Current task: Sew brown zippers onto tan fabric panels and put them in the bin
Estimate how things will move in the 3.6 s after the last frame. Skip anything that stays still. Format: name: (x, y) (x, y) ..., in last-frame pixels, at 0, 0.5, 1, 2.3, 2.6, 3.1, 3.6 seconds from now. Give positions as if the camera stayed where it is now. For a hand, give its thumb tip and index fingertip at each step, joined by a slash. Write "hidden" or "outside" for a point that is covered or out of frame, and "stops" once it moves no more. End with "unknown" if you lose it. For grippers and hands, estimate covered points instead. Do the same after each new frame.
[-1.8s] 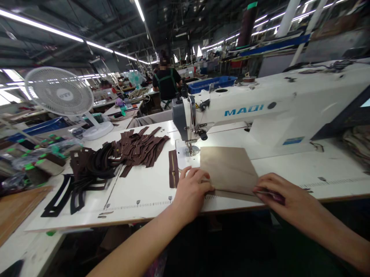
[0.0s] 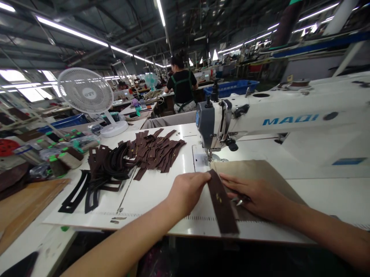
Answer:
tan fabric panel: (257, 185) (252, 180) (251, 176) (258, 184) (256, 182) (256, 182) (252, 175)
brown zipper: (221, 200) (226, 192) (223, 184) (226, 188) (224, 188) (225, 189) (221, 186)
metal thread snips: (238, 202) (243, 203) hidden (248, 207) (248, 208) (254, 197) (237, 198)
left hand: (206, 181)/(211, 179) (217, 180)/(219, 181) (218, 178)/(219, 180) (231, 215)/(224, 174) (232, 217)/(223, 174) (234, 218)/(223, 174) (235, 218)/(222, 171)
right hand: (233, 193)/(219, 184) (243, 194)/(220, 184) (242, 196)/(224, 177) (240, 195)/(223, 184) (239, 194)/(223, 183) (237, 192)/(224, 178) (229, 198)/(217, 171)

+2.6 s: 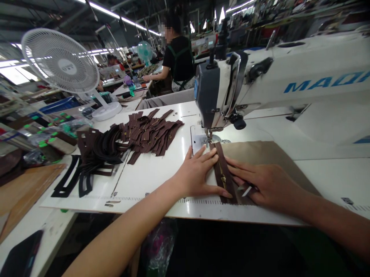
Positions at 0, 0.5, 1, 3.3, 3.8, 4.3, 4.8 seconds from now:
tan fabric panel: (259, 164) (259, 164) (255, 157) hidden (252, 163) (254, 167) (256, 167)
brown slotted zipper frame: hidden hidden hidden hidden (173, 180) (191, 190) (199, 202)
metal thread snips: (247, 190) (256, 180) (236, 181) hidden (233, 180) (234, 182) (236, 180)
left hand: (229, 199)/(222, 156) (231, 200)/(222, 156) (232, 202)/(221, 153) (113, 142)/(112, 143) (190, 208)/(195, 200) (190, 227)/(191, 173) (182, 199)/(196, 185)
right hand: (238, 176)/(221, 165) (237, 174)/(223, 161) (227, 180)/(216, 153) unknown

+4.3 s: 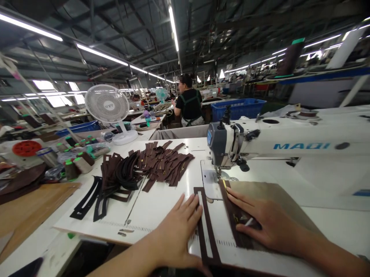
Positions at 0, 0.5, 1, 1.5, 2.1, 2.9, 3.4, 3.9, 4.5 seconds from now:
tan fabric panel: (266, 208) (268, 208) (269, 206) (269, 199) (269, 197) (267, 201) (267, 195) (263, 194) (266, 193)
brown zipper: (234, 212) (234, 210) (235, 210) (234, 202) (234, 200) (232, 197) (231, 196) (232, 197) (231, 199)
brown slotted zipper frame: (206, 225) (215, 240) (240, 206) (236, 202) (237, 201) (226, 202) (233, 196) stops
left hand: (207, 270)/(207, 206) (198, 235)/(212, 221) (225, 191)/(228, 190) (228, 191)/(230, 189) (226, 189)/(229, 188) (219, 192)/(226, 188) (228, 189)/(229, 189) (232, 189)/(229, 191) (228, 188)/(230, 187)

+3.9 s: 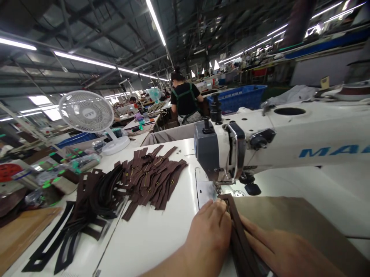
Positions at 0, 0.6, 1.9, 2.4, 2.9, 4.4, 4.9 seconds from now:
tan fabric panel: (286, 231) (290, 226) (280, 218) (279, 214) (284, 226) (286, 220) (285, 221)
brown zipper: (237, 233) (236, 233) (234, 222) (229, 216) (228, 213) stops
brown slotted zipper frame: (240, 233) (240, 233) (237, 222) (234, 215) stops
metal thread snips: hidden hidden (261, 252) (252, 239) outside outside outside
left hand: (235, 222)/(233, 218) (231, 216)/(233, 212) (224, 212)/(229, 211) (221, 220)/(227, 209) (223, 235)/(229, 217) (232, 245)/(232, 218) (231, 246)/(232, 218)
right hand: (265, 260)/(232, 221) (259, 259)/(222, 213) (252, 246)/(221, 207) (250, 233)/(223, 209) outside/(238, 244) outside/(244, 252) outside/(242, 248)

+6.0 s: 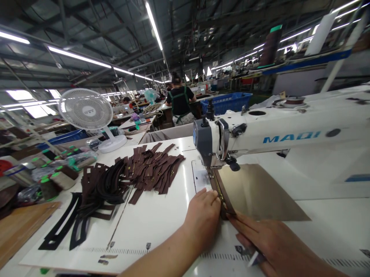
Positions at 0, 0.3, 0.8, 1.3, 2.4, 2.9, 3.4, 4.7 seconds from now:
tan fabric panel: (257, 192) (252, 184) (248, 177) (248, 177) (252, 171) (247, 172) (249, 173) (245, 172)
brown zipper: (220, 194) (218, 188) (215, 180) (215, 181) (219, 180) (215, 180) stops
brown slotted zipper frame: (224, 194) (221, 188) (219, 180) (219, 181) (223, 181) (219, 180) stops
metal thread snips: (251, 257) (246, 238) (238, 219) (236, 218) hidden (245, 199) (237, 213) (226, 196)
left hand: (217, 206)/(223, 202) (217, 198)/(221, 197) (212, 188)/(216, 187) (212, 192)/(215, 189) (215, 193)/(220, 185) (214, 191)/(217, 187) (217, 191)/(220, 192) (215, 194)/(218, 192)
right hand: (246, 233)/(224, 217) (242, 220)/(219, 207) (234, 204)/(216, 198) (234, 203)/(215, 196) unknown

